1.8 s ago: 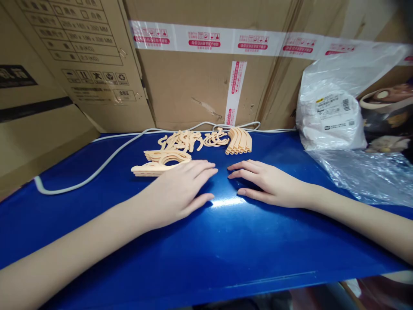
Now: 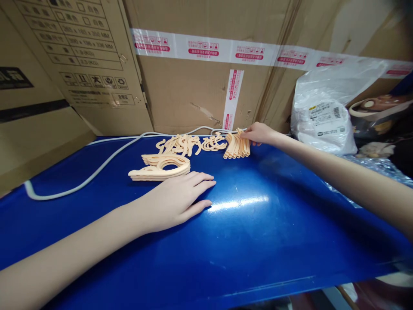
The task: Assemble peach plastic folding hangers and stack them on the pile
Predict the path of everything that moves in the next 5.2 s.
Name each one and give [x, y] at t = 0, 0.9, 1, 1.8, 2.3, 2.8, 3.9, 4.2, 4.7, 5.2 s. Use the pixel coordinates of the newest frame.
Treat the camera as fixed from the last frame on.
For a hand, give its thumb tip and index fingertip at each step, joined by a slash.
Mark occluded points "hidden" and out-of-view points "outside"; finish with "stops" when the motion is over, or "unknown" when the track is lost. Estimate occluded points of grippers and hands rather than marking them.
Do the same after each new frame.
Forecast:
peach curved hanger arm: [247, 144] [229, 194] [228, 194] [231, 205] stops
peach curved hanger arm: [244, 144] [228, 186] [227, 187] [230, 199] stops
left hand: [212, 202]/[216, 186] [210, 194]/[199, 194] [209, 195]/[195, 196] [215, 207]/[202, 208] [213, 207]/[204, 208] [209, 204]/[201, 204] [212, 207]/[204, 205] stops
right hand: [240, 136]/[243, 141] [219, 196]/[217, 189] [220, 198]/[218, 190] [239, 208]/[236, 203] [233, 202]/[229, 190] [207, 149]/[209, 148] [239, 192]/[245, 190] [241, 193]/[246, 190] stops

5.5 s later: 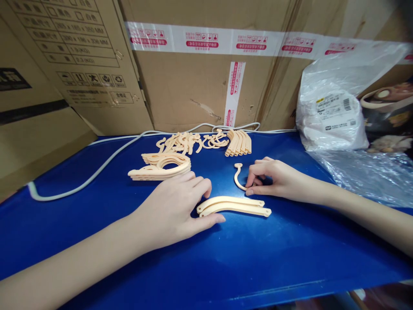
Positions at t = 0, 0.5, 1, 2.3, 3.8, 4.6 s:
small peach hanger end piece: hidden hidden hidden [153, 130] [209, 182] [207, 181]
small peach hanger end piece: hidden hidden hidden [160, 130] [229, 173] [226, 173]
left hand: [225, 218]/[203, 205] [181, 147]/[172, 153] [172, 136]/[153, 147] [167, 113]/[161, 115] [232, 159]/[223, 159] [208, 195]/[215, 187]
right hand: [245, 194]/[250, 191] [247, 194]/[250, 192] [250, 187]/[251, 190] [250, 189]/[249, 190] [252, 185]/[256, 186] [250, 186]/[247, 185]

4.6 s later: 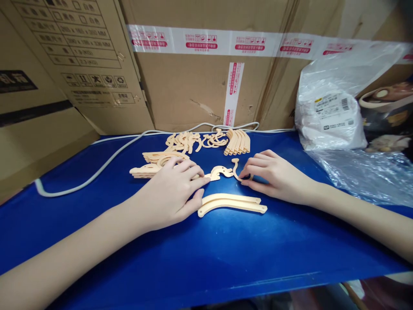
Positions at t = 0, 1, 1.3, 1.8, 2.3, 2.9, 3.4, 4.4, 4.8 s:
peach curved hanger arm: [232, 204] [232, 204] [232, 204] [232, 204] [235, 202] [221, 187] [200, 196] [192, 188] [199, 181]
peach hanger hook: [237, 177] [239, 179] [239, 179] [240, 179] [242, 179] [245, 163] [249, 161] [244, 165] [246, 160]
left hand: [204, 190]/[212, 183] [207, 187]/[210, 177] [207, 187]/[210, 177] [215, 208]/[210, 206] [222, 202]/[217, 206] [213, 174]/[207, 178] [206, 164]/[209, 176] [217, 198]/[208, 201] [220, 187]/[220, 189]
right hand: [244, 182]/[241, 181] [245, 183]/[244, 185] [245, 184]/[244, 185] [248, 165]/[243, 164] [248, 168]/[245, 170] [245, 169]/[245, 171] [240, 175]/[238, 179] [239, 182]/[240, 180] [238, 175]/[236, 170]

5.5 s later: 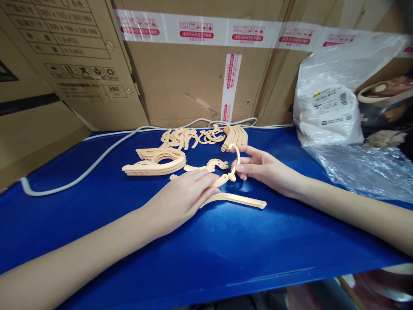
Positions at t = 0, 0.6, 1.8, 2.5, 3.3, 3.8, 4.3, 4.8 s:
peach curved hanger arm: [203, 185] [202, 185] [202, 185] [197, 183] [195, 183] [193, 183] stops
left hand: [218, 188]/[220, 189] [217, 188]/[219, 186] [216, 189]/[215, 188] [212, 189]/[214, 185] [212, 190]/[213, 185] [212, 189]/[212, 186] [208, 188]/[209, 185] [212, 189]/[209, 187]

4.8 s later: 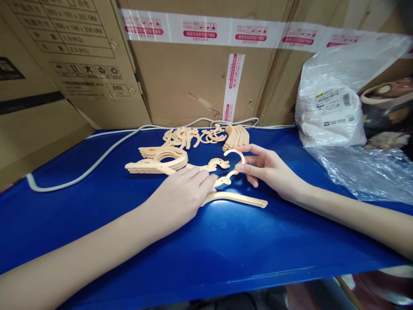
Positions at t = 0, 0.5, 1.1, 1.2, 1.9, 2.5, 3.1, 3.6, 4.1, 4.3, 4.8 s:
peach curved hanger arm: [192, 181] [193, 180] [193, 188] [192, 187] [191, 195] [185, 200] [187, 209] [185, 207] [188, 206] [188, 205] [190, 201]
peach curved hanger arm: [234, 197] [234, 197] [238, 194] [239, 186] [243, 185] [245, 189] [247, 183] [247, 184] [246, 187] [246, 191] [247, 192]
peach hanger hook: [242, 159] [242, 159] [231, 150] [228, 151] [214, 148] [218, 153] [225, 162] [224, 159] [225, 158] [224, 156] [227, 154]
left hand: [215, 186]/[211, 185] [216, 185]/[217, 181] [227, 178]/[227, 179] [226, 174]/[225, 182] [219, 170]/[223, 172] [218, 173]/[224, 172] [225, 182]/[232, 183] [224, 181]/[225, 185] [227, 182]/[225, 185] [226, 182]/[227, 184] [223, 182]/[226, 185]
right hand: [234, 166]/[233, 153] [233, 168]/[233, 154] [236, 200]/[228, 192] [237, 192]/[230, 191] [240, 188]/[232, 191] [234, 196]/[231, 189] [234, 189]/[231, 184] [235, 192]/[231, 184] [235, 195]/[230, 185] [235, 197]/[229, 187] [235, 198]/[231, 191]

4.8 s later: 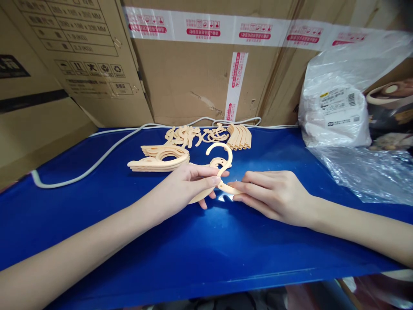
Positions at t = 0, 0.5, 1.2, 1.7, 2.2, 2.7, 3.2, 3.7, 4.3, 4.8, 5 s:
peach curved hanger arm: [192, 200] [186, 189] [185, 187] [184, 187] [187, 195] [192, 203] [188, 196] [221, 204] [240, 191] [248, 183] [248, 182]
peach curved hanger arm: [250, 191] [252, 188] [253, 188] [251, 186] [252, 180] [251, 182] [242, 172] [242, 153] [244, 152] [247, 155] [247, 157]
peach hanger hook: [230, 153] [221, 155] [223, 156] [226, 160] [239, 172] [247, 181] [239, 173] [238, 158] [241, 156] [244, 158] [244, 159]
left hand: [226, 181]/[229, 184] [224, 178]/[211, 201] [222, 182]/[206, 203] [223, 186]/[210, 205] [226, 203]/[207, 209] [226, 216]/[214, 221] [227, 206]/[209, 210] [229, 207]/[219, 207] [224, 188]/[224, 171] [222, 186]/[220, 168] [223, 187]/[220, 168]
right hand: [238, 197]/[233, 190] [241, 192]/[235, 188] [241, 194]/[234, 190] [243, 196]/[233, 188] [238, 206]/[244, 178] [242, 216]/[231, 163] [241, 197]/[235, 178] [244, 173]/[248, 176] [253, 162]/[248, 166] [251, 158]/[247, 155] [251, 159]/[246, 159]

